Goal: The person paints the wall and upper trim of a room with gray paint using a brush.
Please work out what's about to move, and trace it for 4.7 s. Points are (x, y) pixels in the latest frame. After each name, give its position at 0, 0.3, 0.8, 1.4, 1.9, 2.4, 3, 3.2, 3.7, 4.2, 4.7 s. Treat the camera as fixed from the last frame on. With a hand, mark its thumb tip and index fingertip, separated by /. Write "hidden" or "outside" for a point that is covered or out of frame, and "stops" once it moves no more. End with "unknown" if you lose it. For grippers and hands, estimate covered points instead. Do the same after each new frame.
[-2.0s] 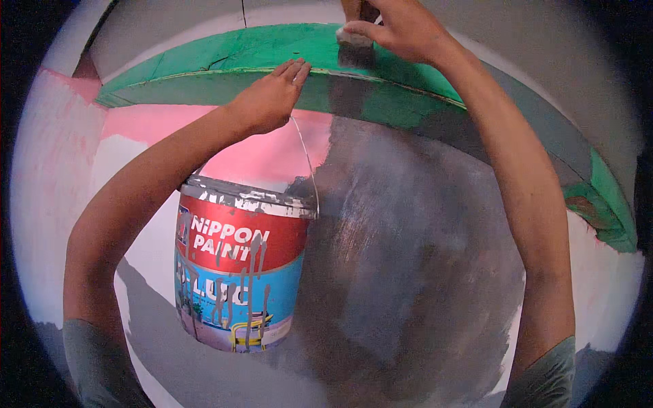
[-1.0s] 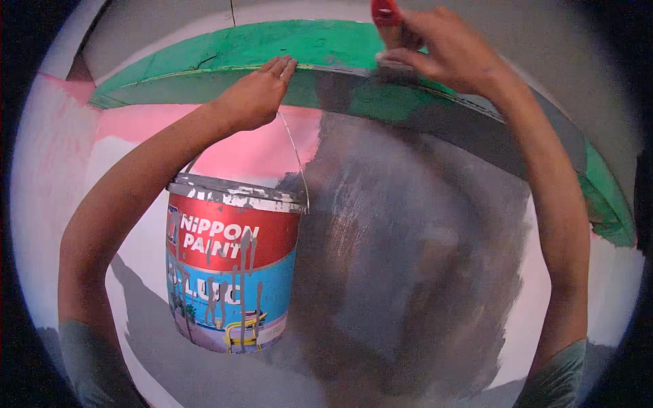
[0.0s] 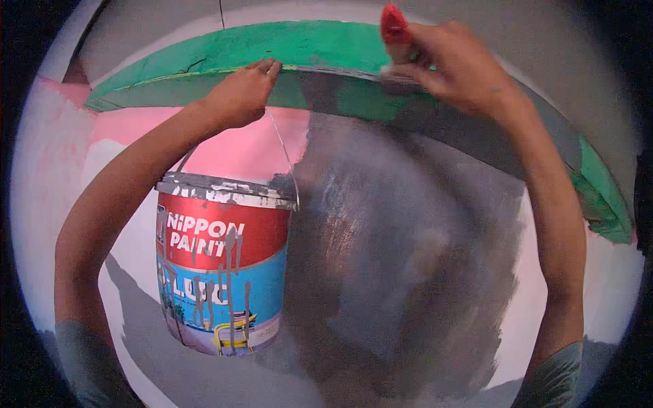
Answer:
Nippon Paint bucket: (223, 263) (220, 257) (219, 253) (217, 255) (216, 256) (217, 256) (217, 255) (220, 256) (217, 256) (215, 256) (201, 250)
paintbrush with red-tipped handle: (399, 47) (407, 47) (444, 57) (481, 73) (494, 94) (493, 89) (424, 15) (421, 63) (464, 58) (524, 68) (576, 116)
right hand: (399, 67)/(396, 41) (409, 66)/(409, 41) (443, 78)/(447, 56) (481, 97)/(485, 80) (489, 112)/(494, 97) (487, 102)/(492, 93) (430, 28)/(430, 15) (432, 66)/(424, 53) (471, 72)/(465, 53) (519, 76)/(526, 64) (575, 119)/(580, 113)

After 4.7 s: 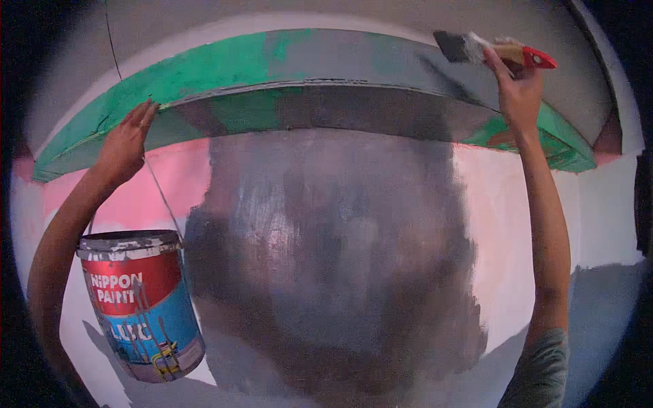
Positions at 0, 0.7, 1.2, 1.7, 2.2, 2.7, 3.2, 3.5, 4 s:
Nippon Paint bucket: (141, 304) outside outside outside outside stops
paintbrush with red-tipped handle: (492, 51) (468, 340) outside outside outside outside outside stops
left hand: (132, 146)/(152, 105) (246, 358)/(256, 348) outside outside outside outside outside stops
right hand: (490, 55)/(496, 48) (471, 343)/(484, 328) outside/(462, 405) outside outside outside outside outside outside

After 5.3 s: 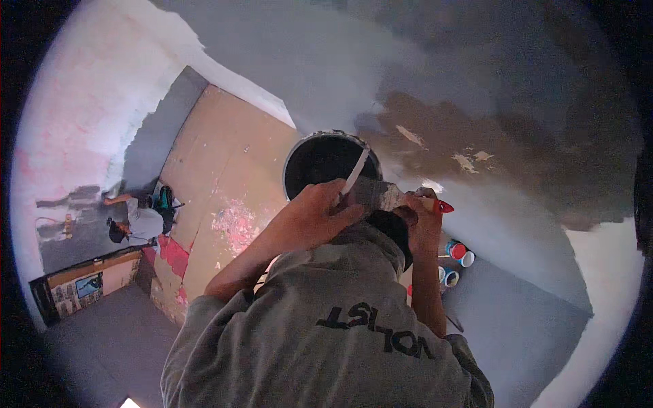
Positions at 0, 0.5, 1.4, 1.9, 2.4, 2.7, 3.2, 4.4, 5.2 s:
Nippon Paint bucket: (332, 177) (331, 146) hidden hidden hidden hidden hidden hidden hidden
paintbrush with red-tipped handle: (396, 198) (426, 199) hidden hidden hidden hidden hidden hidden hidden
left hand: (362, 207)/(353, 206) (320, 125)/(310, 126) unknown
right hand: (412, 198)/(420, 193) (443, 202)/(447, 198) unknown

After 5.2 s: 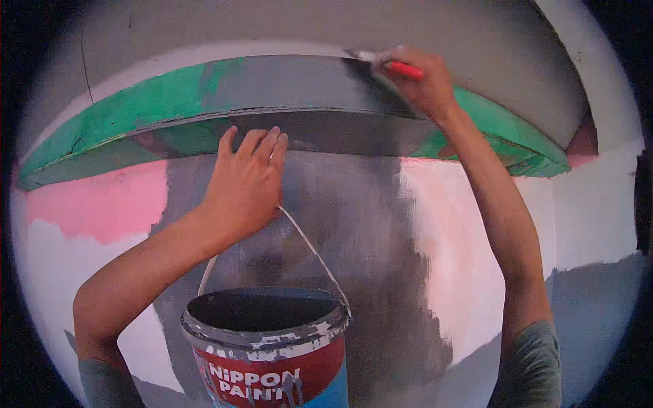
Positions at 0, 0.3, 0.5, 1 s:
Nippon Paint bucket: (268, 359) (245, 348) (246, 345) (253, 345)
paintbrush with red-tipped handle: (384, 62) (364, 83) (377, 55) (362, 69)
left hand: (259, 181)/(275, 132) (240, 171)/(251, 124) (256, 164)/(270, 117) (259, 167)/(272, 124)
right hand: (393, 76)/(385, 62) (373, 98)/(363, 86) (391, 68)/(389, 57) (376, 74)/(369, 61)

